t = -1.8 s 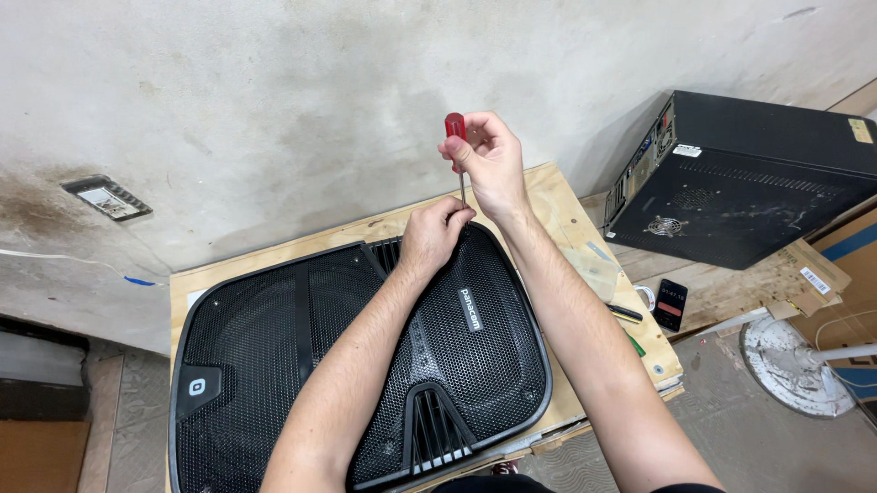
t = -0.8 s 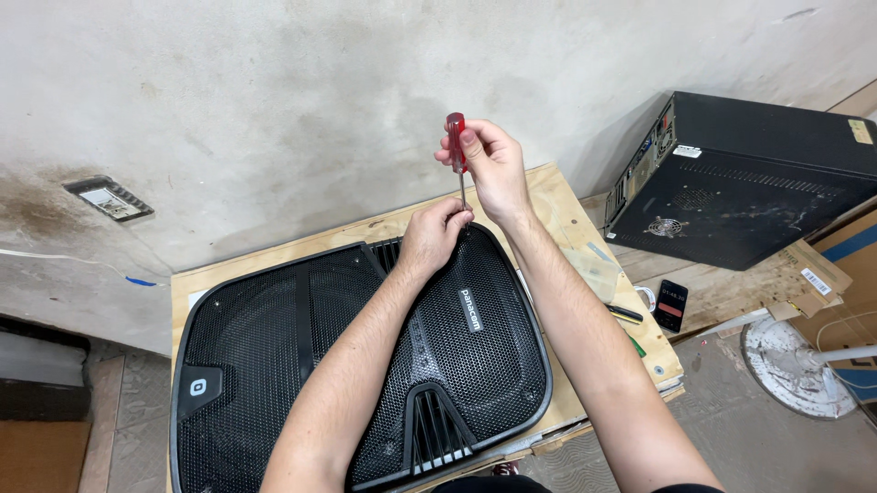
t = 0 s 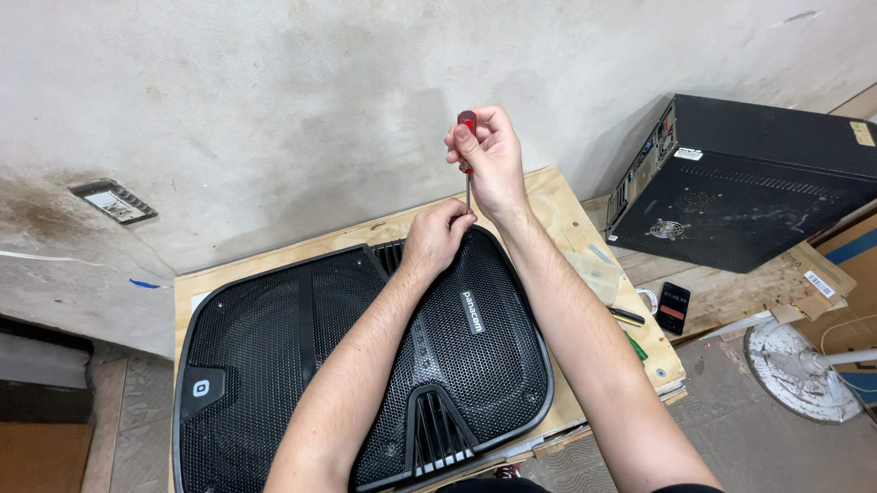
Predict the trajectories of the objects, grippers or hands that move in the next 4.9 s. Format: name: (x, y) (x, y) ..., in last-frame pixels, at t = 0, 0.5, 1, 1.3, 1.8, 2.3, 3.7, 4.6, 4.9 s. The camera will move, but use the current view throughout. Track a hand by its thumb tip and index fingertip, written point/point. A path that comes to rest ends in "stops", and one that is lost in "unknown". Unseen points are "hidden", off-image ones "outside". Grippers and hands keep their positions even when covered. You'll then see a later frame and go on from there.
left hand: (474, 215)/(471, 214) (473, 216)/(470, 216) (474, 216)/(472, 219) (477, 201)/(476, 186) (477, 172)/(470, 169) (470, 165)/(481, 154) (471, 168)/(469, 166) (470, 163)/(477, 156) (469, 160)/(472, 154)
right hand: (459, 121)/(463, 118) (449, 135)/(462, 127) (449, 137)/(471, 116) (445, 136)/(462, 105) (456, 135)/(451, 106) (460, 129)/(459, 105) (449, 137)/(452, 109) (460, 133)/(463, 110) (460, 129)/(457, 107)

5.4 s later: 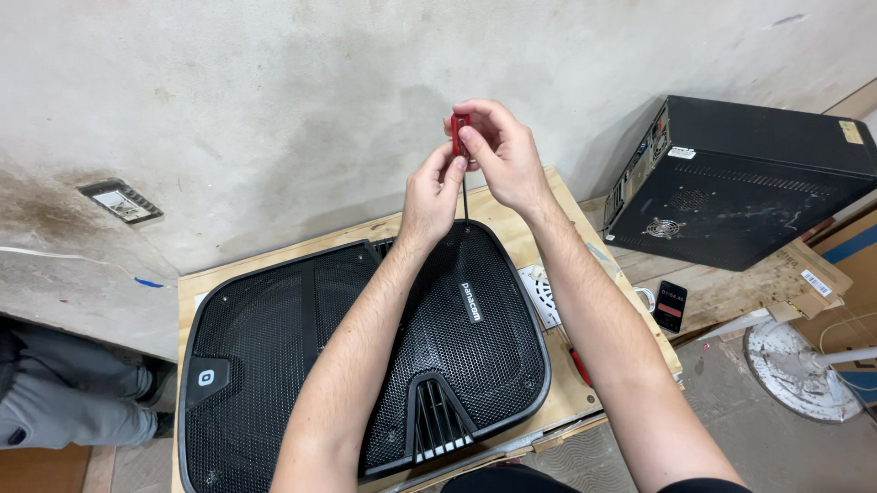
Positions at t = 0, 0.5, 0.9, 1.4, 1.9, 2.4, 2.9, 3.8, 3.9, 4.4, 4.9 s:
screwdriver with translucent red handle: (462, 156) (460, 159) (472, 155) (464, 157) (451, 162) (485, 216) (482, 244) (482, 238) (475, 236) (348, 189) (341, 184)
small screw: (467, 229) (467, 229) (467, 229) (467, 229) (465, 227) (538, 224) (571, 281) hidden hidden hidden hidden
left hand: (461, 155)/(470, 141) (469, 163)/(467, 154) (466, 163)/(473, 146) (475, 167)/(471, 151) (465, 165)/(447, 157) (496, 224)/(491, 208) (493, 251)/(487, 237) (490, 247)/(488, 230) (484, 244)/(483, 223) (355, 211)/(352, 189) (359, 222)/(363, 205)
right hand: (457, 129)/(447, 109) (458, 137)/(449, 112) (478, 133)/(467, 105) (474, 144)/(464, 107) (463, 230)/(464, 224) (536, 233)/(530, 221) (573, 287)/(565, 282) (563, 235)/(556, 227) (534, 221)/(532, 203) (329, 171)/(334, 136) (312, 163)/(319, 130)

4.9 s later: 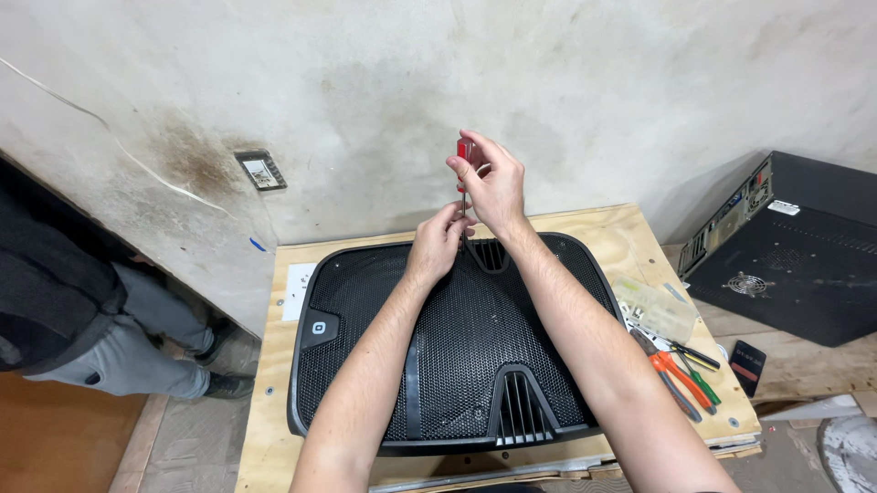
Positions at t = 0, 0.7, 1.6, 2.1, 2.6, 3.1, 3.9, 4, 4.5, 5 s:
left hand: (465, 220)/(472, 205) (460, 217)/(468, 203) (458, 218)/(469, 207) (455, 217)/(467, 209) (457, 219)/(469, 211) (459, 219)/(466, 216) (463, 217)/(464, 218) (464, 218)/(466, 219) (461, 191)/(463, 176) (460, 196)/(465, 175)
right hand: (447, 158)/(459, 131) (442, 166)/(457, 142) (439, 167)/(458, 152) (440, 163)/(457, 152) (440, 165)/(457, 154) (451, 158)/(446, 148) (447, 204)/(455, 190) (443, 197)/(454, 182) (441, 176)/(460, 169) (446, 169)/(461, 156)

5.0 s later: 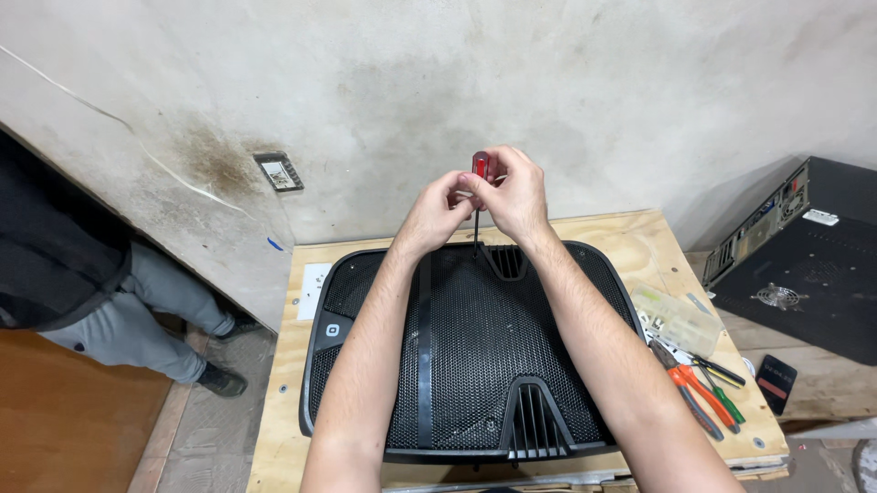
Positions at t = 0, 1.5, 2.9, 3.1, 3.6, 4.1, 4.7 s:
left hand: (477, 201)/(482, 179) (468, 196)/(462, 181) (479, 195)/(484, 182) (471, 196)/(477, 187) (478, 193)/(464, 182) (475, 194)/(484, 182) (477, 192)/(484, 186)
right hand: (462, 174)/(478, 161) (458, 172)/(454, 148) (461, 164)/(465, 142) (465, 166)/(465, 147) (465, 164)/(463, 142) (468, 162)/(467, 140) (463, 165)/(459, 146)

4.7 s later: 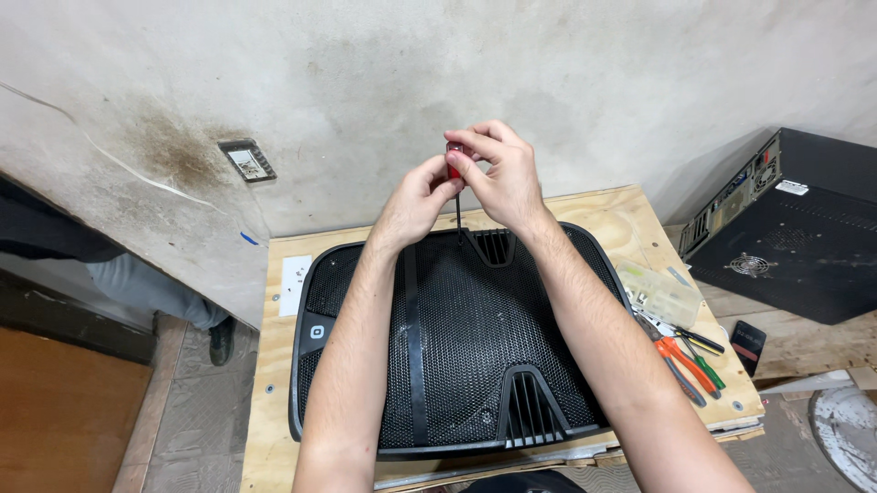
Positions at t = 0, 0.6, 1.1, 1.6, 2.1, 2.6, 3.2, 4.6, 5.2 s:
left hand: (466, 180)/(472, 173) (461, 186)/(465, 180) (465, 183)/(466, 148) (466, 180)/(472, 157) (466, 188)/(462, 167) (462, 185)/(465, 168) (465, 180)/(461, 164) (467, 187)/(452, 180) (473, 189)/(458, 182)

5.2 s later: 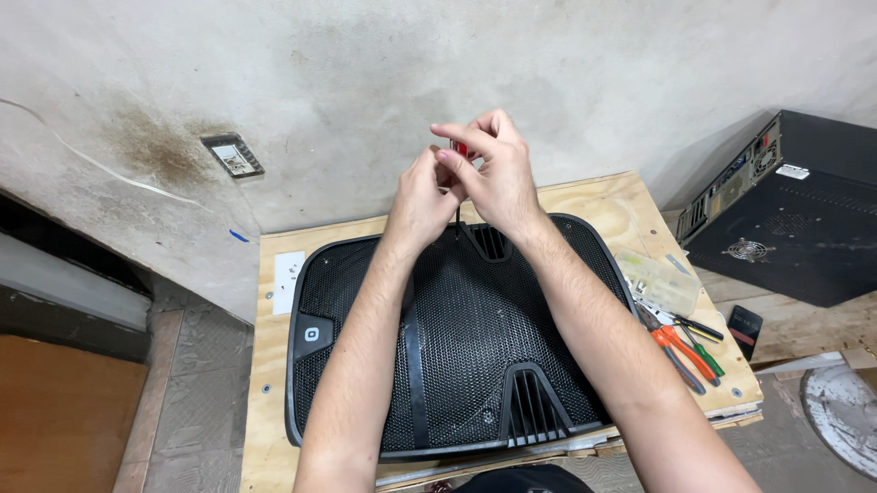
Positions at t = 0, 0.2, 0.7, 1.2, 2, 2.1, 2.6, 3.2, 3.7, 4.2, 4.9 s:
screwdriver with translucent red handle: (459, 174) (450, 173) (453, 173) (458, 175) (439, 159) (435, 156) (498, 187) (515, 253) (512, 258) (478, 247) (302, 192)
small screw: (458, 238) (458, 238) (458, 238) (458, 238) (455, 235) (453, 234) (562, 261) (677, 289) (667, 285) hidden hidden
left hand: (469, 182)/(454, 175) (457, 182)/(462, 174) (455, 177)/(452, 175) (455, 184)/(451, 172) (453, 166)/(434, 164) (452, 162)/(430, 161) (507, 196)/(503, 179) (525, 262)/(523, 243) (522, 261)/(518, 247) (489, 255)/(495, 232) (317, 231)/(318, 212)
right hand: (445, 149)/(438, 124) (442, 150)/(434, 118) (455, 144)/(437, 123) (439, 155)/(439, 125) (454, 233)/(461, 225) (454, 237)/(456, 232) (517, 233)/(517, 234) (670, 297)/(668, 290) (660, 292)/(660, 288) (580, 241)/(578, 229) (279, 179)/(288, 165)

